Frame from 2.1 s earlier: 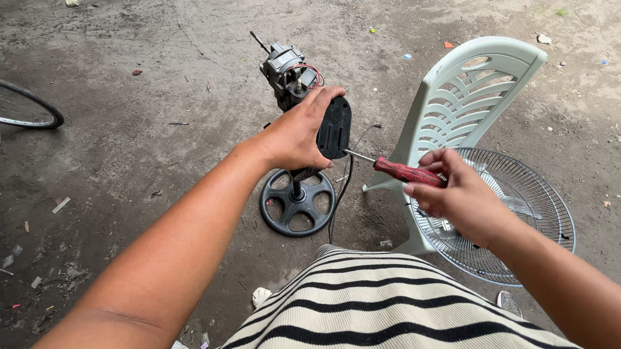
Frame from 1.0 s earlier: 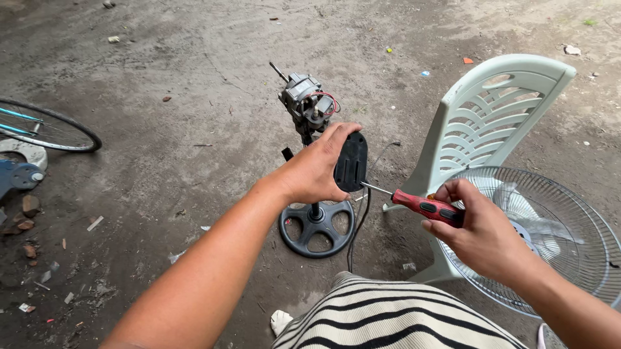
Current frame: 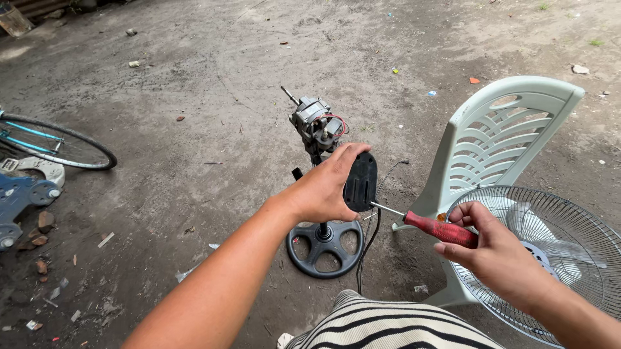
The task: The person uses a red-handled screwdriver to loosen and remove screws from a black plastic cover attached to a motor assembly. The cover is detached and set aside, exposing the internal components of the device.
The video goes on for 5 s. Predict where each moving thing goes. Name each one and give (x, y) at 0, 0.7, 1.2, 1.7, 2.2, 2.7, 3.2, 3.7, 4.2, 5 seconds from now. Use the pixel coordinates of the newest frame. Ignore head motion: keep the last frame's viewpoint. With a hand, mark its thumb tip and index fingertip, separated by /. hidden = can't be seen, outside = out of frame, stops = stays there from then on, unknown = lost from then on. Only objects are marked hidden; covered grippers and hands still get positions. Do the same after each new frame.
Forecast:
right hand: (444, 244)/(455, 229) (450, 238)/(452, 229) (448, 238)/(447, 240) (454, 218)/(442, 238) (445, 245)/(444, 230) (449, 217)/(436, 235) (440, 246)/(440, 229) (454, 223)/(441, 245) (450, 244)/(455, 235) (451, 219)/(438, 237)

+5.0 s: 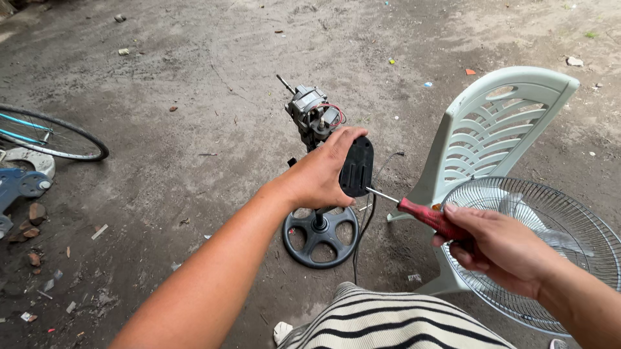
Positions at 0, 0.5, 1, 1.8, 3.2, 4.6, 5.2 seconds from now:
right hand: (447, 208)/(434, 226) (448, 230)/(451, 210) (442, 216)/(439, 230) (442, 209)/(434, 246) (438, 235)/(444, 227) (449, 204)/(441, 226) (436, 204)/(429, 236)

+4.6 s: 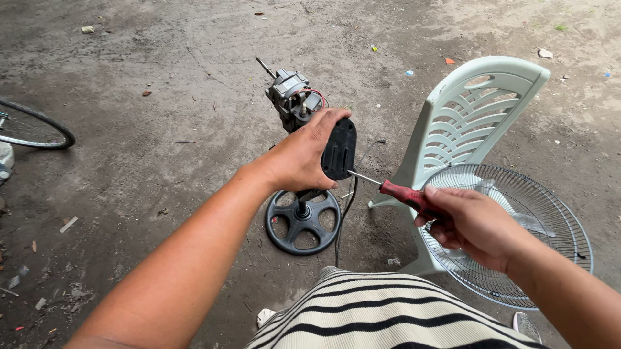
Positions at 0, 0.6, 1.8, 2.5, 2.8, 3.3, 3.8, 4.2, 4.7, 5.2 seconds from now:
red-handled screwdriver: (401, 193) (398, 191) (404, 194) (399, 197) (399, 197) (396, 206) (399, 200) (399, 200) (399, 204) (399, 198)
right hand: (430, 188)/(421, 210) (417, 188)/(410, 220) (426, 205)/(427, 202) (427, 191)/(420, 212) (418, 220)/(429, 210) (430, 200)/(413, 217) (415, 210)/(417, 205) (429, 197)/(419, 216) (412, 217)/(415, 208) (425, 187)/(414, 210)

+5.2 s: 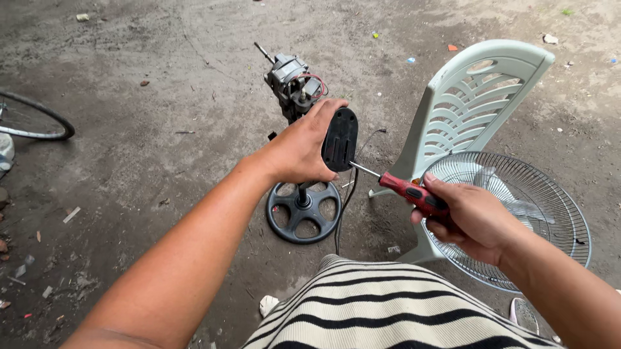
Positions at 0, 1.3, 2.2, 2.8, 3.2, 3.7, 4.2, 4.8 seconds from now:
red-handled screwdriver: (400, 186) (405, 185) (395, 195) (389, 192) (381, 190) (383, 177) (390, 198) (392, 216)
black oval plastic cover: (340, 140) (343, 142) (332, 150) (326, 150) (317, 149) (310, 146) (329, 146) (333, 157)
left hand: (336, 177)/(346, 98) (339, 181)/(347, 102) (328, 188)/(335, 111) (330, 185)/(324, 110) (322, 185)/(313, 111) (318, 179)/(300, 106) (331, 184)/(326, 108) (337, 194)/(330, 117)
right hand: (426, 174)/(414, 198) (431, 207)/(436, 195) (416, 189)/(409, 205) (405, 209)/(416, 198) (395, 209)/(400, 188) (402, 191)/(412, 176) (403, 200)/(398, 204) (411, 207)/(399, 233)

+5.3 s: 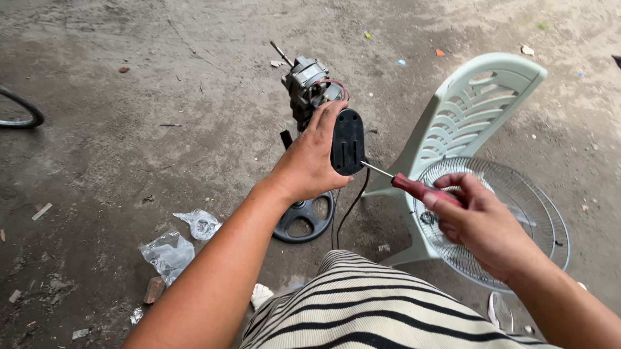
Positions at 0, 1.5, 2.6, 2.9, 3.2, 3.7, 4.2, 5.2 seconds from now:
red-handled screwdriver: (410, 187) (387, 166) (408, 154) (410, 145) (410, 145) (410, 151) (408, 145) (400, 144)
black oval plastic cover: (347, 142) (331, 119) (346, 118) (346, 117) (345, 116) (348, 114) (347, 107) (340, 106)
left hand: (351, 177)/(344, 100) (335, 153)/(324, 80) (353, 147)/(337, 79) (353, 145)/(337, 78) (352, 148)/(338, 76) (354, 143)/(342, 72) (353, 140)/(340, 63) (345, 140)/(332, 66)
right hand: (426, 192)/(426, 188) (413, 157)/(401, 180) (434, 158)/(432, 168) (431, 158)/(435, 146) (430, 158)/(435, 144) (432, 139)/(418, 164) (424, 160)/(430, 148) (430, 139)/(420, 158)

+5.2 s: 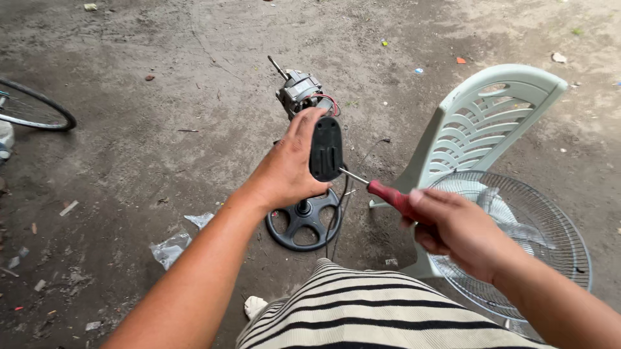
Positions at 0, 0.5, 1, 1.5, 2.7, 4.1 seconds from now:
right hand: (420, 197)/(409, 214) (409, 223)/(411, 211) (411, 206)/(408, 216) (404, 225)/(408, 205) (406, 203)/(413, 184) (402, 221)/(405, 207)

